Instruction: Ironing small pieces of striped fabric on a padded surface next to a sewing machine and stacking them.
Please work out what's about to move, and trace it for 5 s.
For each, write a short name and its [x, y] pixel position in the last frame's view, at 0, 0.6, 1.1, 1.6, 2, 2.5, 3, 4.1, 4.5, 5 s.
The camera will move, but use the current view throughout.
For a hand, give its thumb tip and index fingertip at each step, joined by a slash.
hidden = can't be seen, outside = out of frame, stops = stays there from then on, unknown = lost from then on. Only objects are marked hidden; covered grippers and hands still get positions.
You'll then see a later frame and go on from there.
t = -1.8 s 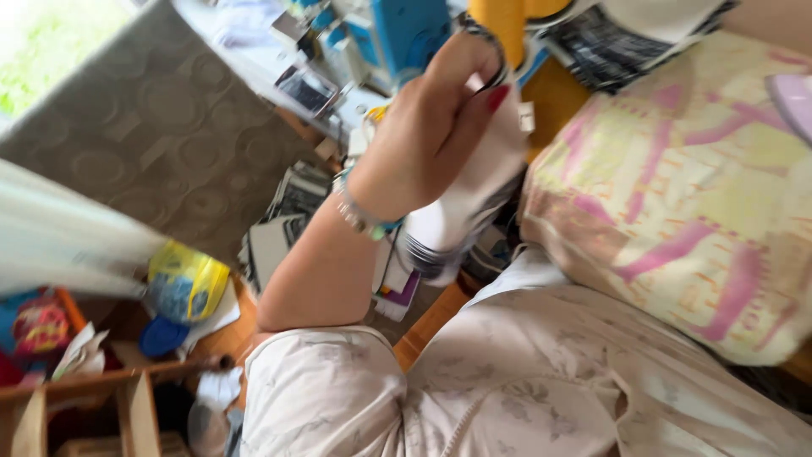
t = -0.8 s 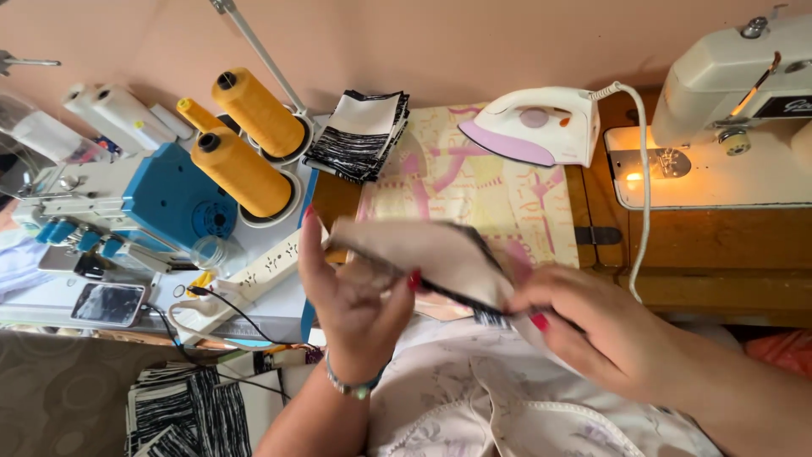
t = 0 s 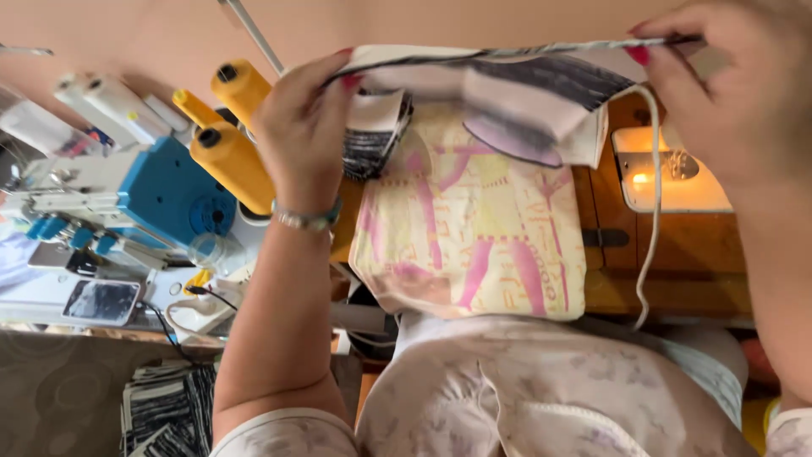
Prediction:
black and white striped fabric piece: [507, 86] [467, 178] [461, 178] [461, 184] [460, 185] [456, 181] [459, 183] [444, 168] [457, 164] [446, 198]
white and lilac iron: [539, 142] [539, 142] [542, 133] [543, 185] [544, 233] [494, 230] [517, 237] [423, 240] [420, 222] [475, 198]
left hand: [344, 78]/[346, 57] [386, 237]/[385, 224] [380, 235]/[376, 212] [382, 229]/[373, 210] [381, 233]/[370, 210] [382, 234]/[369, 212] [377, 235]/[369, 214] [390, 283]/[382, 303] [396, 266]/[394, 273] [391, 254]/[388, 269]
right hand: [658, 38]/[642, 30] [560, 251]/[541, 243] [531, 122]/[537, 87] unknown

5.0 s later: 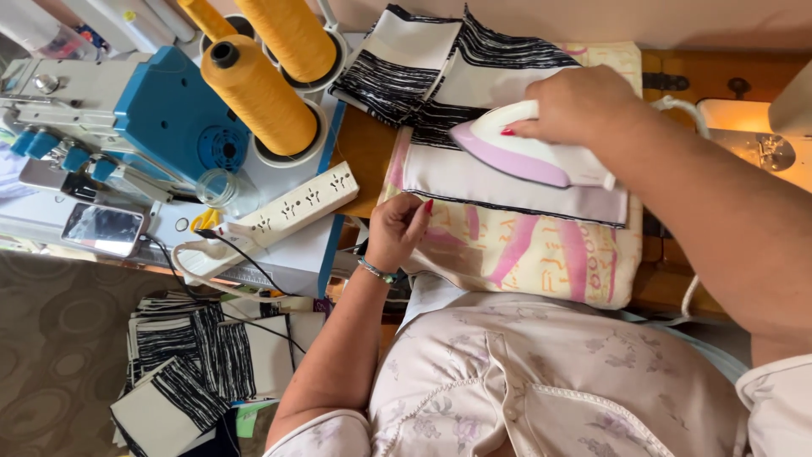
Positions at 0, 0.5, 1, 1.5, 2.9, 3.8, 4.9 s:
black and white striped fabric piece: [507, 146] [513, 130] [515, 127] [513, 114] [536, 119] stops
white and lilac iron: [535, 149] [587, 203] [536, 200] [522, 192] [542, 198] [487, 190] [600, 125]
left hand: [428, 204]/[422, 219] [414, 205]/[410, 228] [407, 194]/[408, 189] [405, 191]/[407, 185] [494, 280]/[492, 268] [501, 280]/[502, 275] [489, 240]/[498, 229]
right hand: [506, 133]/[537, 111] [569, 198]/[603, 180] [513, 198]/[554, 176] [491, 186]/[514, 165] [513, 185]/[535, 169] [458, 180]/[479, 162] [566, 109]/[601, 91]

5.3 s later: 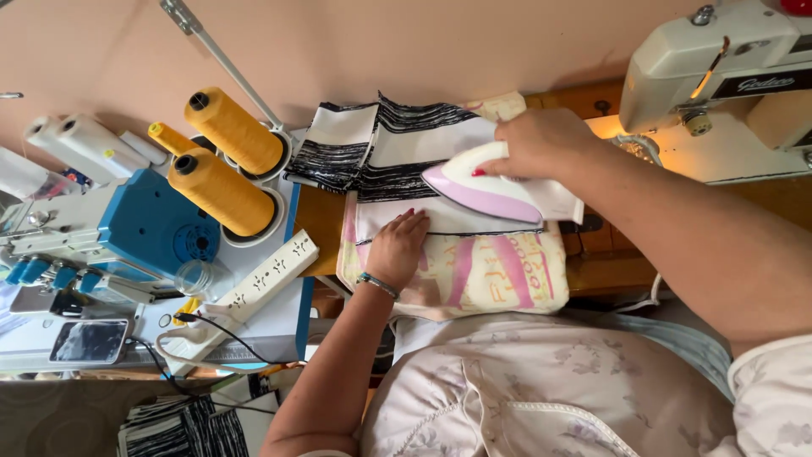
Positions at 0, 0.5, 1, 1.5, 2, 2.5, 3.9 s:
black and white striped fabric piece: [438, 171] [431, 221] [422, 227] [432, 207] [458, 222] [443, 242] [449, 233]
white and lilac iron: [501, 187] [568, 181] [523, 201] [512, 239] [506, 243] [508, 214] [437, 162]
left hand: [421, 231]/[426, 223] [406, 293]/[413, 286] [494, 284]/[502, 271] [477, 217]/[470, 215] [515, 167]/[504, 153] [450, 145]/[446, 148] [371, 236]/[365, 216]
right hand: [483, 168]/[502, 149] [540, 166]/[570, 146] [499, 190]/[523, 169] [490, 233]/[512, 212] [491, 234]/[508, 215] [495, 207]/[513, 188] [411, 153]/[425, 136]

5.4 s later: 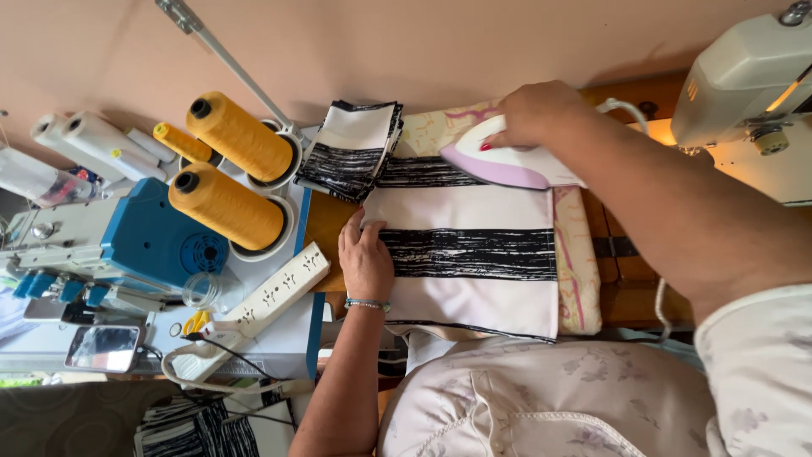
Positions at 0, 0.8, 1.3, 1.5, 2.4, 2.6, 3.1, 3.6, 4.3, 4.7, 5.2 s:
white and lilac iron: [514, 156] [446, 225] [469, 224] [497, 159] [458, 154] [460, 155] [462, 154] [462, 153] [462, 153] [461, 154] [496, 121]
left hand: [372, 242]/[384, 225] [353, 238]/[351, 211] [362, 237]/[362, 211] [365, 238]/[367, 214] [367, 239]/[369, 217] stops
right hand: [481, 149]/[509, 124] [433, 221]/[446, 201] [458, 216]/[481, 194] [483, 152]/[503, 129] [437, 147]/[452, 129] [439, 147]/[455, 130] [441, 148]/[457, 130] [441, 148]/[457, 129] [440, 149]/[457, 129] [439, 147]/[456, 128] [480, 117]/[470, 92]

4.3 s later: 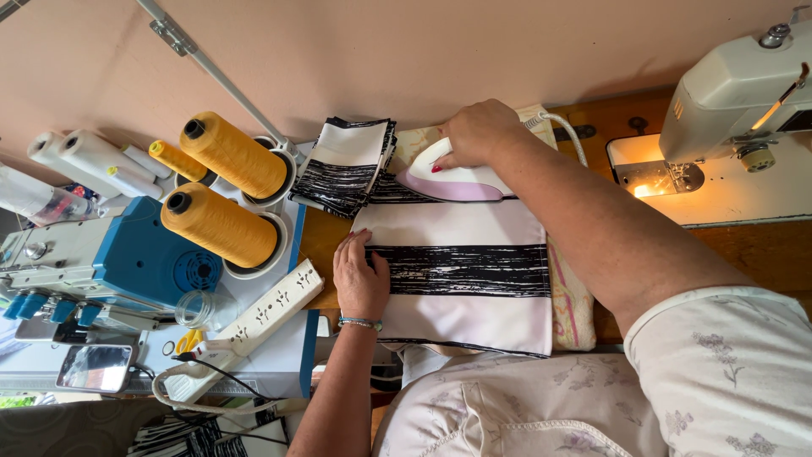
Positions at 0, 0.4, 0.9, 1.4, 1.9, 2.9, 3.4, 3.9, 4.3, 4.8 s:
black and white striped fabric piece: [458, 265] [457, 266] [459, 264] [463, 266] [457, 301] [483, 264] [480, 266] [489, 270] stops
white and lilac iron: [459, 173] [458, 173] [493, 141] [509, 134] [509, 134] [504, 127] [511, 123] [507, 252] [514, 157] [480, 168]
left hand: [372, 256]/[369, 237] [372, 256]/[370, 238] [372, 255]/[367, 235] [371, 256]/[380, 227] [363, 332]/[366, 321] [368, 225]/[353, 199] [370, 229]/[361, 219] [380, 230]/[370, 223] [373, 232]/[372, 223] [364, 236]/[367, 222]
right hand: [437, 167]/[454, 146] [436, 165]/[453, 145] [477, 135]/[466, 109] [429, 221]/[397, 190] [525, 251]/[498, 244] [521, 104]/[514, 70] [512, 119]/[543, 87] [496, 230]/[523, 217] [494, 140]/[531, 123] [460, 161]/[474, 129]

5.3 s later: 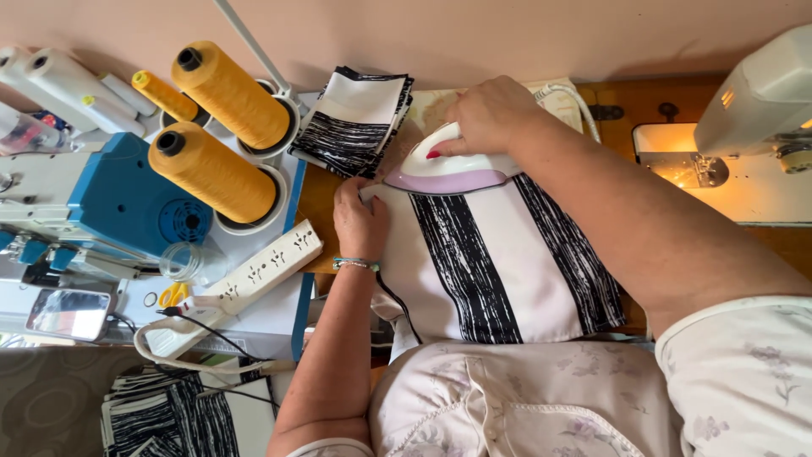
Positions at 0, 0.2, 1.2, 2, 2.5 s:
black and white striped fabric piece: [495, 260] [491, 257] [495, 252] [491, 244] [499, 263]
white and lilac iron: [457, 164] [498, 142] [479, 213] [542, 107] [577, 92]
left hand: [371, 201]/[365, 181] [373, 202]/[368, 184] [363, 184]/[354, 176] [378, 199]/[364, 179] [391, 228]/[397, 221]
right hand: [432, 154]/[456, 128] [469, 127]/[495, 104] [465, 207]/[500, 184] [519, 82]/[569, 65] [521, 182]/[483, 157]

